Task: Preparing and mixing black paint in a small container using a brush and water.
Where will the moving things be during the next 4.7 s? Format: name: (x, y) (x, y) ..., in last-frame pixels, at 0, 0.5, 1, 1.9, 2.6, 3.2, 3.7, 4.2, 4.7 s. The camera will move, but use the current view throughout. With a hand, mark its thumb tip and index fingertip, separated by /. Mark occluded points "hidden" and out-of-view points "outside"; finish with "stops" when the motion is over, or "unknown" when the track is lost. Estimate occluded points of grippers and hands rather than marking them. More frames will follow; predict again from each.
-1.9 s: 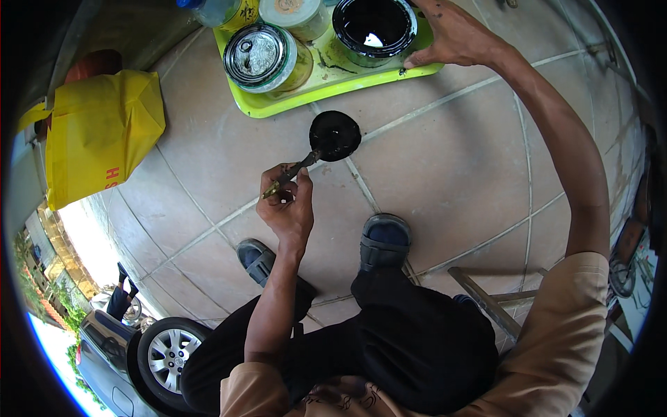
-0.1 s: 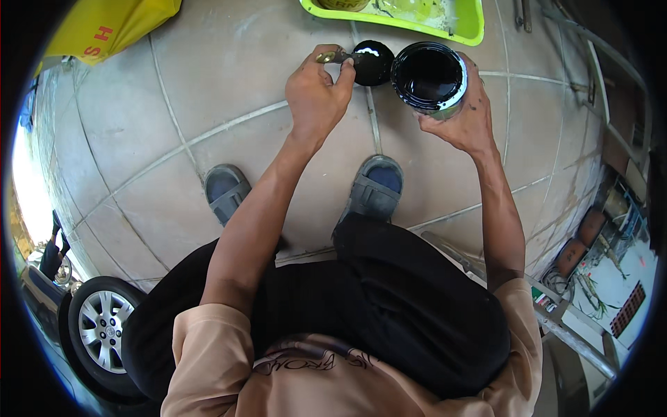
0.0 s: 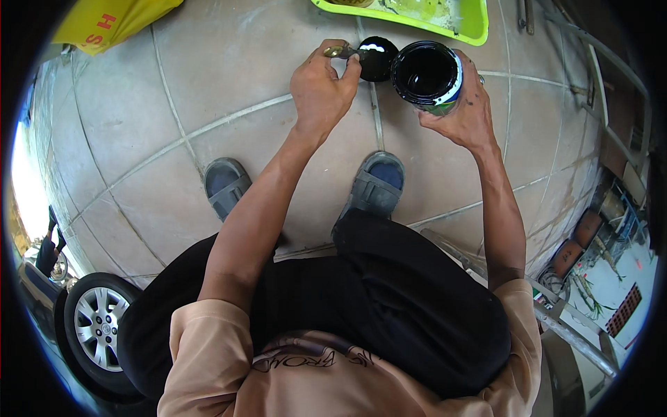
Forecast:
open can of black paint: (427, 77) (422, 76) (421, 73) (417, 69) (413, 67) (413, 66) (417, 68) stops
right hand: (421, 108)/(447, 51) (421, 107)/(439, 47) (423, 101)/(435, 48) (422, 99)/(432, 38) (422, 94)/(428, 31) (423, 95)/(428, 31) (430, 94)/(434, 33) stops

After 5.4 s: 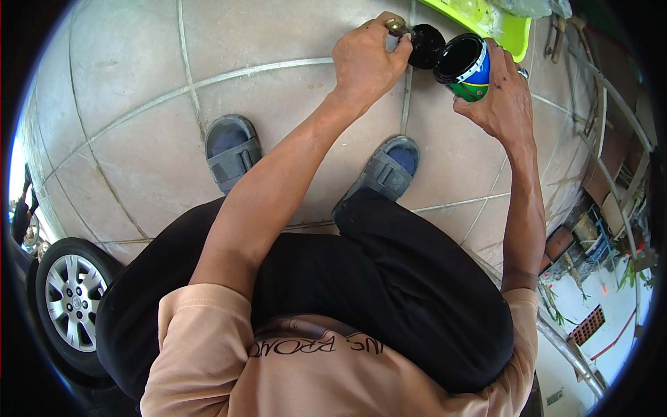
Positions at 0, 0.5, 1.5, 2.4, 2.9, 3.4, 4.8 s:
open can of black paint: (463, 67) (468, 67) (465, 68) (471, 64) (478, 70) (477, 70) (511, 14)
paintbrush with dark and yellow handle: (401, 29) (392, 28) (414, 37) (415, 37) (390, 18) (397, 13) (370, 41)
left hand: (408, 35)/(401, 25) (399, 36)/(391, 29) (417, 45)/(410, 33) (421, 47)/(420, 29) (401, 25)/(392, 14) (406, 29)/(394, 9) (375, 45)/(369, 36)
right hand: (465, 98)/(488, 41) (456, 91)/(490, 46) (448, 92)/(482, 44) (453, 88)/(490, 46) (457, 94)/(500, 52) (456, 96)/(501, 52) (480, 30)/(525, 18)

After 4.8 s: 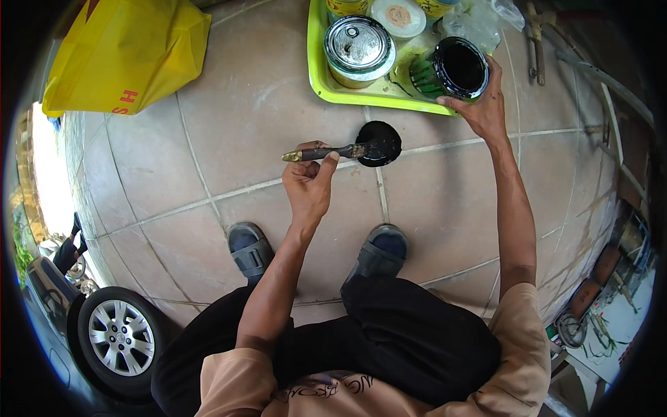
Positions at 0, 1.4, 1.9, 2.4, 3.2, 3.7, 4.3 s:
open can of black paint: (450, 70) (446, 68) (452, 86) stops
paintbrush with dark and yellow handle: (328, 153) (333, 147) (334, 148) (341, 152) (385, 157) (396, 160) (389, 169)
left hand: (333, 155)/(327, 149) (337, 149)/(330, 142) (340, 151)/(333, 144) (346, 154)/(339, 147) (377, 169)/(368, 148) (373, 170)/(347, 117) (373, 164)/(361, 118)
right hand: (439, 96)/(484, 55) (447, 95)/(476, 50) (432, 78)/(445, 24) (373, 77)/(365, 11) (393, 176)/(391, 163) (397, 170)/(394, 154) (392, 189)/(387, 171)

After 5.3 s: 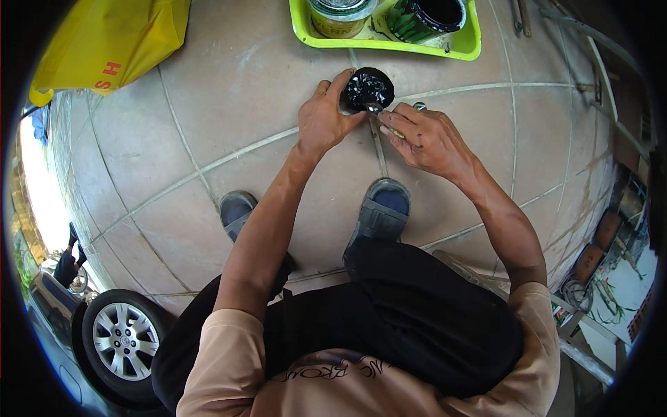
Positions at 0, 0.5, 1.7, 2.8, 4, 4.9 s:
paintbrush with dark and yellow handle: (381, 116) (386, 112) (390, 91) (391, 97) (392, 96) (397, 93)
right hand: (390, 137)/(383, 119) (388, 122)/(386, 110) (388, 98)/(387, 85) (397, 113)/(391, 98) (396, 108)/(394, 95) (399, 90)/(400, 84)

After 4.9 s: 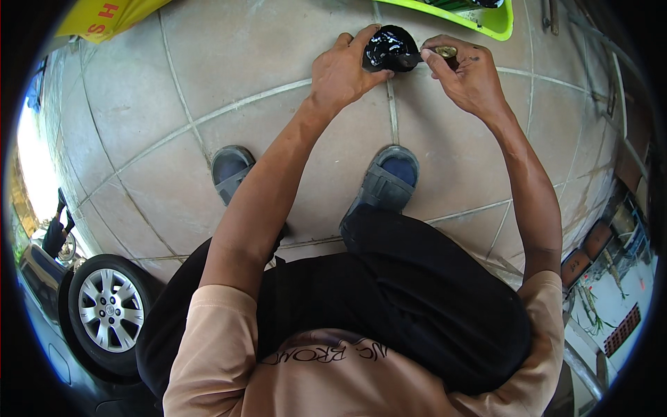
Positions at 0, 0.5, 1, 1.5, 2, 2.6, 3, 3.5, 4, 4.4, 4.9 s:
paintbrush with dark and yellow handle: (422, 56) (422, 47) (418, 39) (451, 44) (422, 48) (424, 55) (411, 75) (420, 65) (424, 45) (422, 44) (423, 57)
right hand: (426, 53)/(425, 48) (416, 49)/(417, 43) (418, 39)/(418, 34) (471, 43)/(465, 36) (424, 44)/(424, 41) (426, 58)/(426, 48) (415, 85)/(409, 68) (419, 71)/(417, 56) (426, 40)/(424, 37) (415, 44)/(418, 36) (422, 63)/(422, 50)

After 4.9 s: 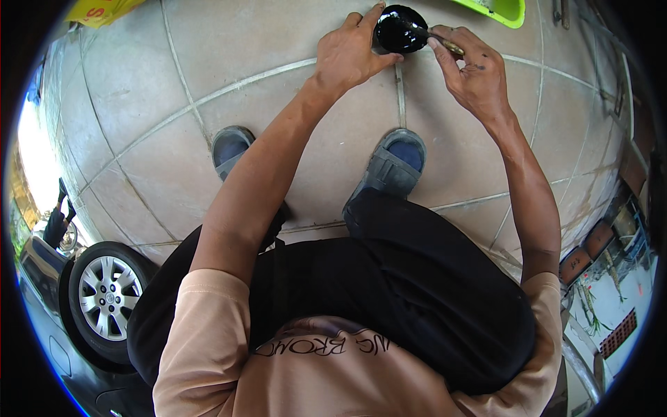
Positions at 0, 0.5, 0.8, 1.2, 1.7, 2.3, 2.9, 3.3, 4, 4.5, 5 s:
paintbrush with dark and yellow handle: (434, 39) (433, 47) (431, 44) (420, 42) (426, 42) (435, 46) (442, 41) (424, 43) (433, 46) (443, 36) (441, 34)
right hand: (433, 45)/(433, 32) (429, 53)/(429, 40) (431, 52)/(430, 39) (419, 49)/(416, 34) (431, 53)/(421, 33) (434, 49)/(434, 38) (445, 35)/(442, 33) (422, 48)/(421, 33) (432, 55)/(429, 40) (451, 34)/(446, 30) (439, 33)/(437, 33)

